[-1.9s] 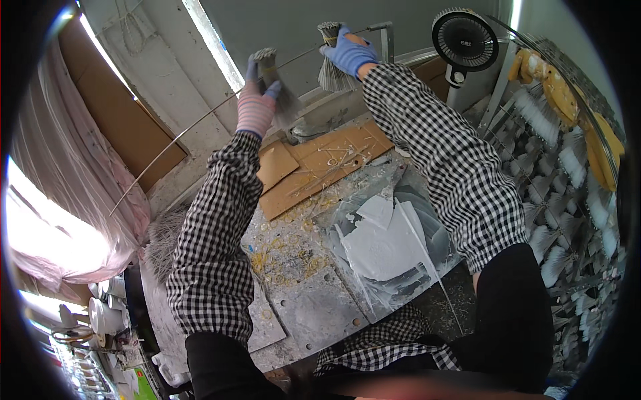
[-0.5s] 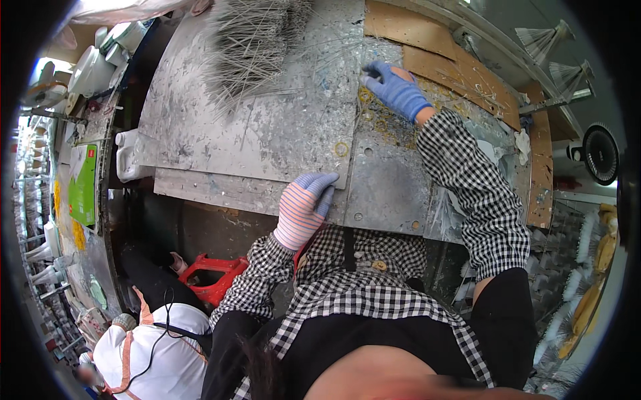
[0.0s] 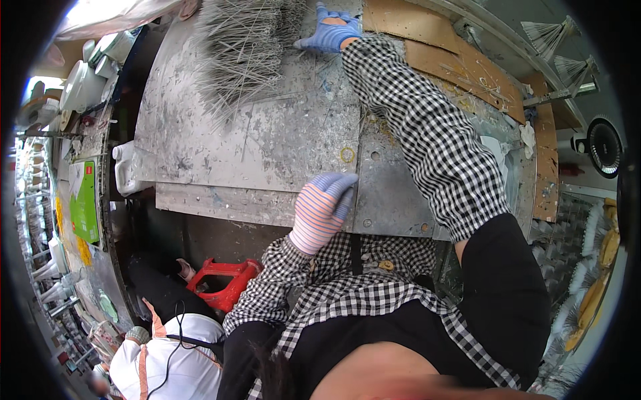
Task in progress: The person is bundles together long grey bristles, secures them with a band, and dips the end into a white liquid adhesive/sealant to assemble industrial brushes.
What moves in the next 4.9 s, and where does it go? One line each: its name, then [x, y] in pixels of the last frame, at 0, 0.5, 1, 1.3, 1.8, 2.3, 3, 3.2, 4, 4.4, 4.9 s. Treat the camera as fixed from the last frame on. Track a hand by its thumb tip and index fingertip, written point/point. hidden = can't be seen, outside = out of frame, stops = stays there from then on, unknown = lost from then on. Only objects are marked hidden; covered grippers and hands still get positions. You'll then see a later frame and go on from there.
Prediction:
small bunch of loose grey bristles: hidden hidden hidden [366, 70] [344, 83] [344, 117] [331, 95] [337, 95] [350, 110] [354, 120] [357, 128]
left hand: [347, 190]/[352, 176] [348, 176]/[351, 162] [341, 64]/[338, 43] [339, 66]/[346, 51] [339, 71]/[342, 68] [355, 92]/[367, 82] [323, 72]/[335, 68] [327, 72]/[340, 68] [346, 80]/[358, 76] [363, 89]/[378, 91] [348, 82]/[360, 81]
right hand: [297, 40]/[323, 6] [339, 30]/[341, 28] [370, 36]/[373, 35] [380, 70]/[378, 60] [355, 93]/[352, 82] [351, 108]/[338, 97] [353, 56]/[380, 39] [356, 51]/[383, 41] [370, 82]/[382, 68] [357, 134]/[363, 112] [398, 158]/[397, 150]

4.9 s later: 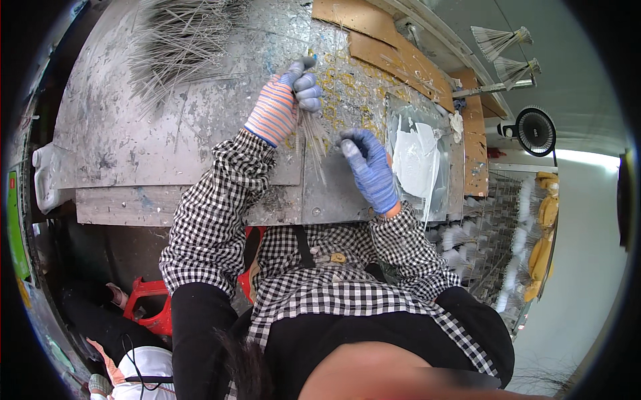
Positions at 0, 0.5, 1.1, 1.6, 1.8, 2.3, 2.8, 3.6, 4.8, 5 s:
small bunch of loose grey bristles: [304, 112] [300, 112] [297, 111] [309, 104] [312, 141] [350, 240] [319, 224] [247, 85] hidden hidden
right hand: [346, 143]/[342, 135] [331, 172]/[317, 167] [321, 182]/[324, 165] [376, 189]/[376, 181] [442, 194]/[438, 189] [389, 186]/[386, 165] [333, 117]/[334, 109] [331, 120]/[324, 114] [270, 77]/[272, 77] [286, 67]/[291, 66]

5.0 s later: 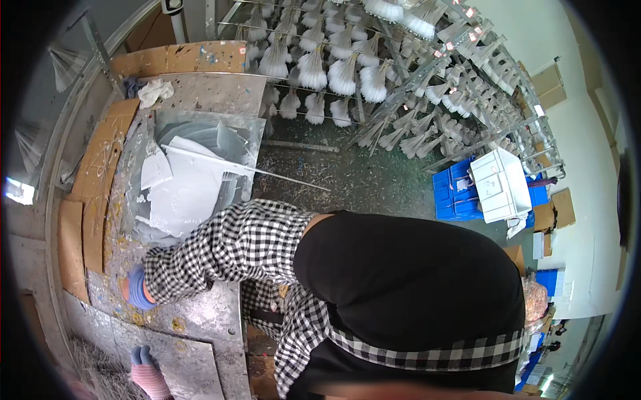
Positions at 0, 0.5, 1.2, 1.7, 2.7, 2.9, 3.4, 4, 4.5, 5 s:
small bunch of loose grey bristles: hidden outside [200, 360] [202, 382] [158, 367] [163, 384] outside [154, 364] [158, 369] outside
left hand: [167, 373]/[160, 365] outside [195, 353]/[188, 343] [193, 375]/[186, 365] [161, 361]/[163, 360] [167, 377]/[165, 373] outside/[165, 392] [162, 363]/[147, 362] [162, 369]/[146, 364] [161, 395]/[148, 397]
right hand: [145, 318]/[143, 312] [152, 335]/[152, 328] [185, 326]/[187, 328] [205, 341]/[197, 341] [156, 346]/[151, 352] [157, 343]/[151, 349] [196, 354]/[197, 366] [132, 342]/[130, 348] [101, 327]/[96, 317] [120, 336]/[104, 315]

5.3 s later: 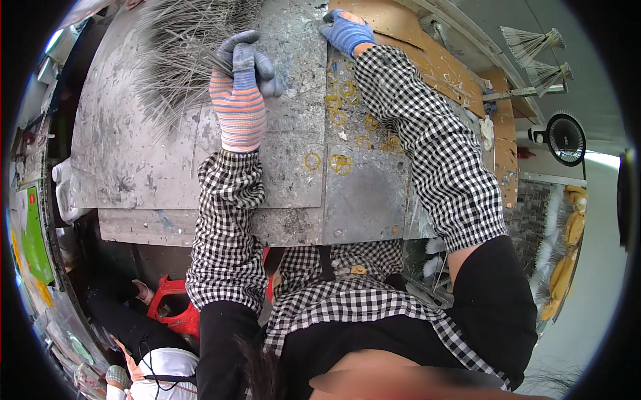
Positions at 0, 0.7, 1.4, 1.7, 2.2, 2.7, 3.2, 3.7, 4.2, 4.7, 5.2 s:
small bunch of loose grey bristles: [232, 70] [279, 52] outside [299, 27] [354, 56] [334, 205] [340, 245] [334, 260] [344, 266] [339, 262] [335, 263]
left hand: [244, 48]/[254, 34] [307, 46]/[316, 36] outside [321, 23]/[330, 19] [369, 55]/[369, 62] [359, 200]/[362, 188] [343, 230]/[350, 235] [335, 239]/[341, 238] [357, 257]/[358, 262] [352, 254]/[353, 262] [349, 256]/[350, 262]
right hand: [320, 25]/[332, 24] [342, 18]/[340, 10] [358, 29]/[360, 12] [367, 12]/outside [386, 11]/outside [448, 80]/[420, 68] [367, 236]/[355, 230] [357, 274]/[348, 273] [377, 188]/[359, 188] [375, 196]/[366, 190] [368, 212]/[355, 199]

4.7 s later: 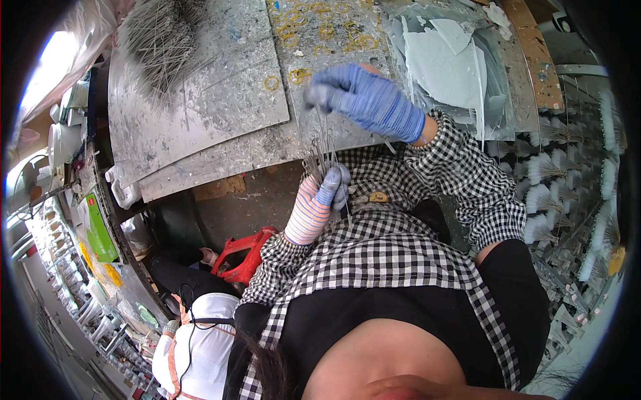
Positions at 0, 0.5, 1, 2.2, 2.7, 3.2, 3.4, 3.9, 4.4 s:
small bunch of loose grey bristles: [324, 180] [321, 182] [304, 171] [300, 163] [323, 151] [306, 146] [306, 126] [354, 179] [270, 107]
left hand: [336, 169]/[346, 180] [333, 172]/[343, 181] [314, 163]/[326, 170] [312, 155]/[320, 150] [330, 163]/[333, 145] [301, 126]/[329, 124] [321, 137]/[333, 121] [361, 188]/[367, 170] [271, 108]/[267, 94]
right hand: [318, 91]/[319, 91] [319, 110]/[320, 106] [388, 29]/[380, 32] [329, 182]/[308, 161] [340, 124]/[338, 110] [349, 182]/[345, 170] [354, 116]/[347, 111] [325, 154]/[309, 139] [312, 39]/[302, 36]

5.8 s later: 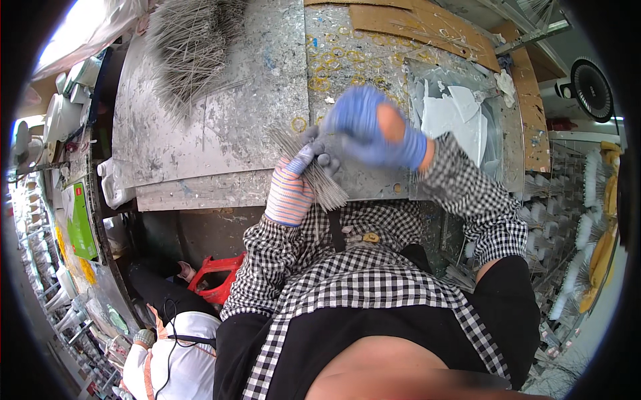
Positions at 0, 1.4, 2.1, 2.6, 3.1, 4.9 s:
small bunch of loose grey bristles: [309, 170] [273, 161] [291, 186] [327, 217] [325, 137] hidden
large pile of loose grey bristles: [192, 50] [192, 50] [192, 50] [192, 50] [192, 50] [206, 72]
left hand: [307, 145]/[315, 132] [280, 144]/[285, 130] [296, 167]/[301, 151] [339, 204]/[345, 191] [341, 127]/[341, 103] [216, 109]/[211, 95]
right hand: [340, 138]/[329, 133] [316, 61]/[312, 41] [366, 34]/[367, 27] [344, 38]/[351, 40] [368, 161]/[367, 150] [201, 29]/[203, 29]

